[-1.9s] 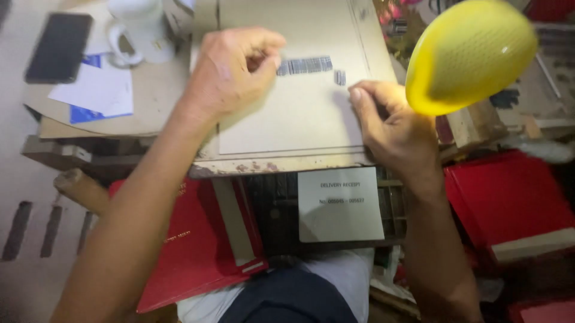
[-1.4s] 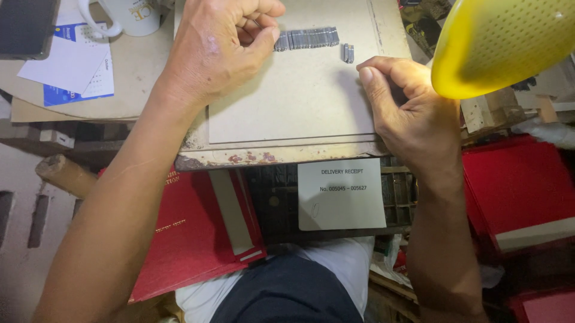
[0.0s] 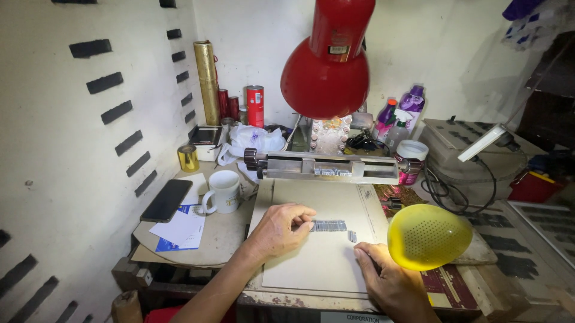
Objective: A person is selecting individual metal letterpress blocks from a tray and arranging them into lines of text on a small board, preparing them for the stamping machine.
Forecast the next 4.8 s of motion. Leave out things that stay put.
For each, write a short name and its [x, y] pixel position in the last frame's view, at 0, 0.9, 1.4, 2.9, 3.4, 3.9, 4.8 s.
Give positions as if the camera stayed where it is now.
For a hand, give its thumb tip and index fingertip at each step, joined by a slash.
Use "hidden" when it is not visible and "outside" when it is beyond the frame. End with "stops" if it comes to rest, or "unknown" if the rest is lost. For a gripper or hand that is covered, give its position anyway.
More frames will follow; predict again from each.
thin metal type piece: hidden hidden hidden hidden [383, 173] [374, 187] [370, 185]
left hand: [307, 223]/[315, 218] [313, 229]/[321, 220] [312, 226]/[319, 217] [323, 225]/[329, 219] [325, 239]/[335, 231] stops
right hand: [357, 257]/[357, 246] [381, 267]/[375, 265] [376, 263]/[372, 259] [409, 192]/[406, 192] [387, 177]/[385, 174] [377, 189]/[374, 186] [374, 185]/[380, 186]

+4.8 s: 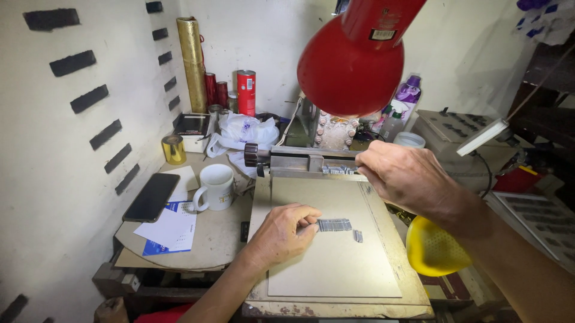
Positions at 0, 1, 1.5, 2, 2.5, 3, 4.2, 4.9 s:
left hand: [311, 226]/[320, 218] [290, 216]/[305, 202] [299, 225]/[304, 206] [302, 220]/[306, 201] [302, 219]/[307, 200] [304, 221]/[309, 202] [308, 224]/[313, 201] [298, 209]/[312, 201]
right hand: [362, 168]/[368, 169] [383, 274]/[384, 263] [381, 268]/[381, 260] stops

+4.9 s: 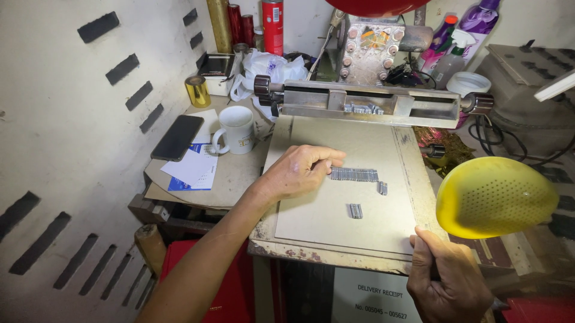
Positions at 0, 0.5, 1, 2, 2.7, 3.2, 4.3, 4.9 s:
small bunch of metal type pieces: hidden hidden hidden hidden hidden hidden [350, 173] [336, 150]
left hand: [328, 163]/[345, 155] [339, 177]/[347, 160] [332, 168]/[351, 158] [330, 169]/[348, 157] [334, 181]/[347, 159] [335, 180]/[344, 162] [347, 179]/[349, 171] [339, 157]/[339, 147]
right hand: [418, 234]/[419, 230] [416, 237]/[418, 228] [403, 239]/[402, 228] [369, 235]/[384, 198] [405, 190]/[389, 160] [396, 186]/[382, 160] [394, 186]/[381, 161] [401, 180]/[388, 159]

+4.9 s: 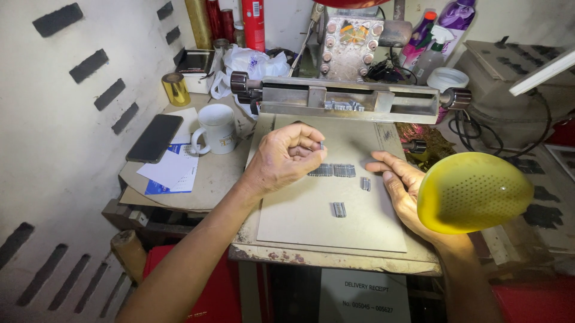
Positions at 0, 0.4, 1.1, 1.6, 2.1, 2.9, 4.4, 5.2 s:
small bunch of metal type pieces: [321, 146] [321, 148] [318, 139] [323, 148] [335, 162] [329, 156] [322, 149] [325, 145]
left hand: [324, 153]/[323, 143] [318, 152]/[323, 145] [318, 146]/[321, 135] [325, 153]/[329, 141] [334, 166]/[343, 153] [330, 157]/[340, 151] [322, 152]/[330, 146] [326, 148]/[333, 141]
right hand: [385, 174]/[372, 154] [384, 171]/[372, 154] [380, 193]/[371, 157] [369, 190]/[366, 158] [368, 179]/[363, 151] [371, 154]/[367, 141] [396, 164]/[388, 157] [396, 163]/[387, 156]

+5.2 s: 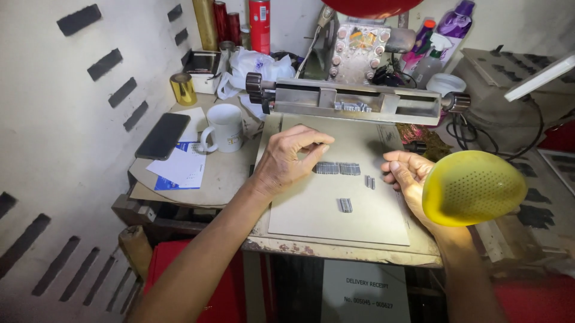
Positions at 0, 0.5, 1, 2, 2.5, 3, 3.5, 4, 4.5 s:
small bunch of metal type pieces: [323, 144] [323, 147] [324, 149] [345, 168] [330, 154] [321, 148] [320, 146] [326, 151] [332, 157]
left hand: [324, 148]/[332, 141] [323, 151]/[330, 143] [326, 152]/[332, 141] [341, 168]/[352, 161] [330, 156]/[341, 149] [322, 151]/[328, 143] [321, 149]/[328, 136] [327, 154]/[335, 140] [331, 161]/[340, 148]
right hand: [393, 164]/[384, 157] [376, 161]/[370, 153] [354, 186]/[344, 162] [358, 173]/[352, 141] [378, 159]/[373, 144] [379, 166]/[374, 155] [363, 182]/[357, 159] [358, 187]/[348, 159] [359, 187]/[349, 156]

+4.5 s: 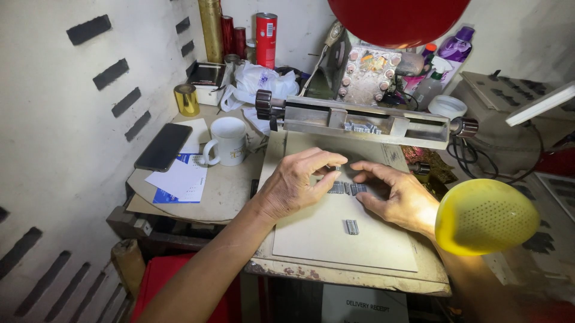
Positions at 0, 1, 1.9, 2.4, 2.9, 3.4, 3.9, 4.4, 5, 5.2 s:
small bunch of metal type pieces: [337, 169] [358, 185] [349, 174] [348, 172] [377, 150] [413, 121] [392, 118] [387, 127] stops
left hand: [337, 172]/[345, 161] [353, 187]/[363, 178] [347, 176]/[351, 159] [348, 174]/[348, 156] [350, 169]/[363, 138] [342, 180]/[362, 160] [341, 179]/[361, 161] [338, 179]/[359, 162] [327, 170]/[347, 164] [329, 166]/[341, 164]
right hand: [362, 199]/[353, 169] [364, 185]/[357, 158] [352, 179]/[353, 169] [358, 171]/[349, 167] [361, 169]/[350, 161] [422, 128]/[418, 122] [396, 116]/[393, 118] [392, 127]/[391, 133] [397, 229]/[395, 216] [382, 198]/[386, 192]

